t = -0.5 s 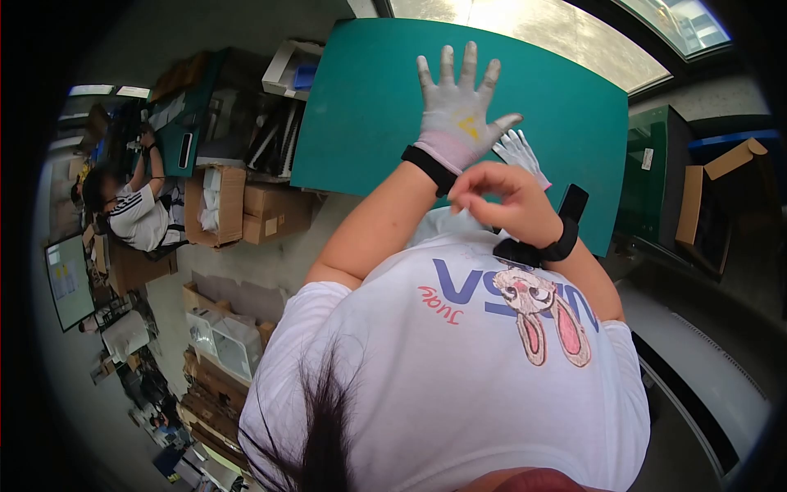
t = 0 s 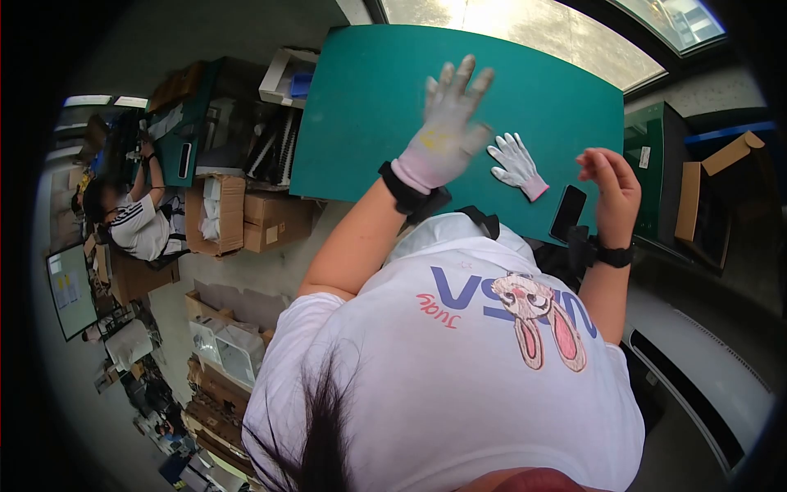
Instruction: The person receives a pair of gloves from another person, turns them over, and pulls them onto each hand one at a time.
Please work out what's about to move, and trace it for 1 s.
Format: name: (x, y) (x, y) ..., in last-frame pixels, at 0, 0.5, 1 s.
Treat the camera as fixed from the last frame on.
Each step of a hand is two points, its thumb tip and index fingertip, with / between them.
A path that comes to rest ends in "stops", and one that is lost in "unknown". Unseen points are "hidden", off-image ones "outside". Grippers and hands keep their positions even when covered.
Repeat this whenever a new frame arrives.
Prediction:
left hand: (505, 137)/(489, 74) (335, 103)/(391, 81) (298, 164)/(309, 163)
right hand: (599, 158)/(588, 151) (601, 188)/(592, 186) (537, 186)/(540, 194)

